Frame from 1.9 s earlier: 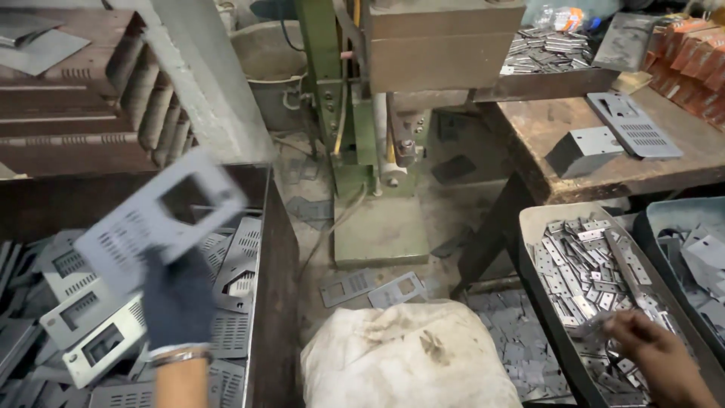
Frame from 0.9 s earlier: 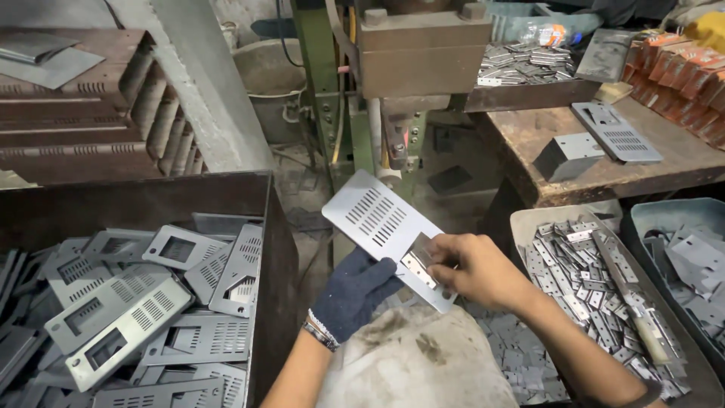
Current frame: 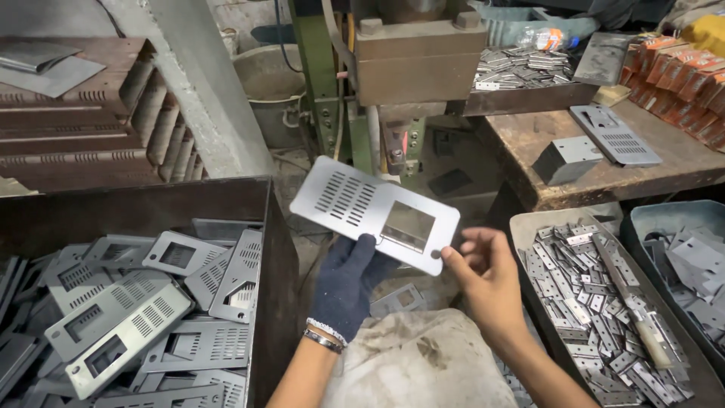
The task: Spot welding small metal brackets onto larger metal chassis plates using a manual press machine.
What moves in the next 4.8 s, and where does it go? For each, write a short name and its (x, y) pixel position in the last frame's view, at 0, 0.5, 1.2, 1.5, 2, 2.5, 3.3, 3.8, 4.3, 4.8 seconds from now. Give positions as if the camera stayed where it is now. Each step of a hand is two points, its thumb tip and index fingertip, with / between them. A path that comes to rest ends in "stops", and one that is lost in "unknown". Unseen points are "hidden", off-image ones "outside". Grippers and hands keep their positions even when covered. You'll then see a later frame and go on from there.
grey slotted chassis plate: (375, 215) (377, 208) (369, 193) (368, 183) (360, 123) (362, 127) (362, 128) (362, 128) (360, 130) (375, 129)
small metal hinge bracket: (404, 236) (413, 224) (409, 218) (409, 203) (399, 130) (399, 135) (399, 137) (400, 137) (403, 136) (417, 134)
left hand: (371, 240)/(376, 227) (364, 230)/(373, 221) (358, 226)/(363, 214) (359, 214)/(365, 205) (356, 139)/(358, 137) (358, 142)/(356, 138) (355, 142)/(357, 139) (356, 144)/(358, 142) (348, 145)/(347, 145) (353, 142)/(350, 142)
right hand: (445, 252)/(456, 239) (452, 241)/(444, 232) (450, 228)/(441, 219) (453, 206)/(443, 201) (440, 125)/(439, 128) (438, 130)/(439, 133) (437, 131)/(437, 135) (437, 132)/(440, 138) (436, 134)/(438, 135) (454, 132)/(455, 133)

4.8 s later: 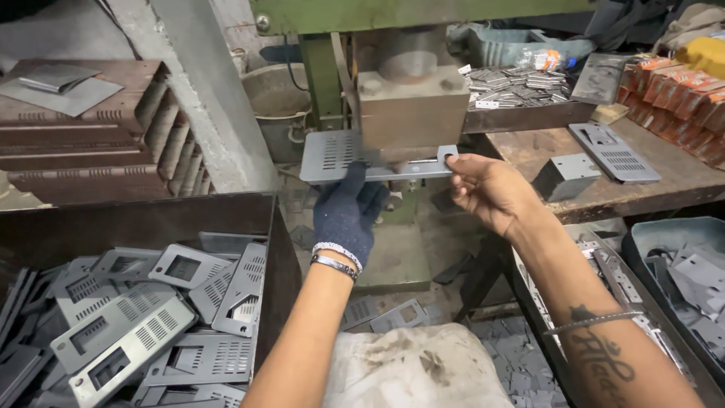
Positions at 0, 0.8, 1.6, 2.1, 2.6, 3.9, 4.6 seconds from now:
grey slotted chassis plate: (378, 156) (350, 156) (328, 178) hidden hidden (443, 249) (445, 243)
small metal hinge bracket: (419, 162) (382, 163) hidden hidden hidden (415, 263) (413, 257)
small square metal cover plate: (575, 167) (575, 167) (575, 167) (589, 165) (569, 151) (450, 276) (446, 273)
left hand: (357, 169)/(354, 168) (322, 171)/(325, 173) (312, 200)/(314, 185) unknown
right hand: (454, 160)/(455, 161) (433, 165)/(432, 165) (550, 170)/(578, 161) (564, 183)/(605, 171) (544, 179)/(575, 156) (466, 257)/(469, 244) (466, 258)/(471, 243)

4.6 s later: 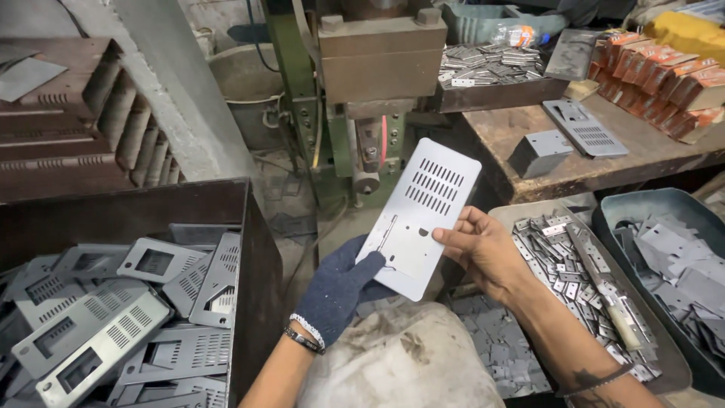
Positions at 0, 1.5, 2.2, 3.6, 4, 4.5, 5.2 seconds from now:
grey slotted chassis plate: (418, 219) (419, 211) (415, 210) (397, 151) (384, 143) (383, 150) (385, 144)
small metal hinge bracket: (386, 235) (387, 230) (384, 228) (371, 160) (361, 151) stops
small square metal cover plate: (411, 246) (411, 241) (408, 240) (394, 165) (382, 152) (382, 154) (387, 147)
left hand: (377, 256)/(384, 240) (378, 254)/(387, 241) (376, 253)/(384, 240) (375, 185)/(384, 182) (365, 170)/(370, 164) (364, 172)/(368, 166) (383, 178)/(375, 156)
right hand: (439, 233)/(445, 218) (439, 227)/(443, 213) (436, 224)/(442, 212) (426, 144)/(425, 136) (406, 131)/(401, 124) (404, 132)/(400, 124) (412, 119)/(415, 120)

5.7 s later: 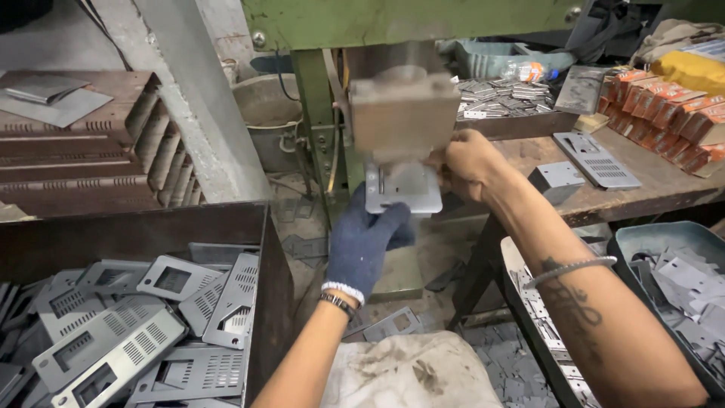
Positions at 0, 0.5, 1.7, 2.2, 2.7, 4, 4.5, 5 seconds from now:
grey slotted chassis plate: (402, 175) (400, 163) (403, 173) (671, 165) hidden hidden hidden hidden
grey slotted chassis plate: (233, 300) (233, 300) (233, 300) (233, 300) (233, 297) (218, 273) (244, 268) (189, 215)
left hand: (401, 209)/(393, 190) (397, 199)/(386, 175) (399, 199)/(388, 176) (256, 266)/(249, 251) (239, 339)/(209, 329) (224, 279)/(215, 263) (264, 276)/(253, 275) (229, 235)/(225, 220)
right hand: (428, 152)/(426, 151) (421, 147)/(433, 143) (432, 136)/(423, 136) (644, 192)/(606, 198) (606, 327)/(612, 316) (609, 361)/(617, 360) (578, 374)/(583, 357) (575, 374)/(577, 358)

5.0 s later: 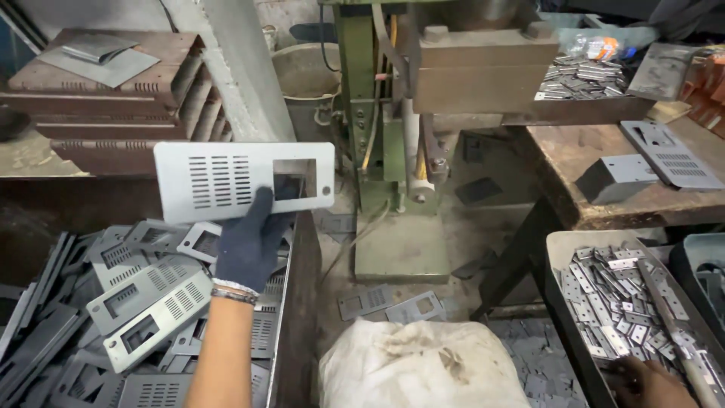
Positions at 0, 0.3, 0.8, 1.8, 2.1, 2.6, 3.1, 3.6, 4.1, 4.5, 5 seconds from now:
grey slotted chassis plate: (245, 181) (334, 210) (422, 259) (426, 270) (428, 264) (417, 242) (414, 229) (414, 217) (418, 155) (413, 136) (409, 136)
small metal hinge bracket: hidden hidden (611, 300) (449, 280) (450, 279) (438, 261) (442, 250) (441, 237) (447, 171) (437, 152) (439, 154)
left hand: (269, 209)/(265, 193) (324, 237)/(319, 206) (411, 287)/(414, 263) (432, 309)/(429, 292) (426, 305)/(427, 289) (405, 265)/(409, 247) (389, 249)/(397, 237) (389, 239)/(396, 228) (397, 175)/(393, 173) (392, 154)/(387, 153) (389, 156)/(388, 158)
right hand: (615, 383)/(619, 367) (605, 375)/(615, 369) (616, 299)/(611, 289) (465, 291)/(467, 276) (460, 301)/(466, 283) (474, 277)/(471, 271) (481, 261)/(475, 250) (483, 246)/(474, 232) (490, 175)/(491, 174) (476, 153)/(478, 152) (476, 155)/(477, 153)

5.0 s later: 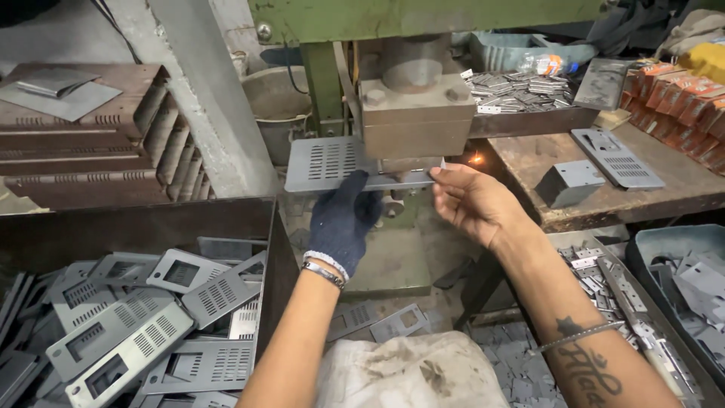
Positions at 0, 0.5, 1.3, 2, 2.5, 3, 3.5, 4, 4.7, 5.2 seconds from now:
grey slotted chassis plate: (365, 164) (373, 166) (371, 161) (344, 170) (357, 273) (384, 292) (412, 312) (437, 249) stops
small metal hinge bracket: (406, 172) (408, 171) (406, 169) hidden hidden hidden (391, 331) (412, 262) stops
small square metal cover plate: (579, 173) (579, 173) (579, 173) (579, 173) (579, 173) (593, 170) (477, 220) (437, 276) stops
left hand: (357, 176)/(356, 177) (342, 183)/(341, 183) (339, 178)/(343, 183) (318, 186)/(324, 181) (318, 289)/(323, 277) unknown
right hand: (440, 172)/(441, 169) (451, 171)/(450, 172) (456, 174)/(453, 173) (468, 186)/(466, 192) (576, 188)/(624, 176) (582, 178)/(624, 169) (486, 243)/(515, 200) (457, 287)/(481, 232) (457, 266)/(459, 259) (460, 263)/(460, 258)

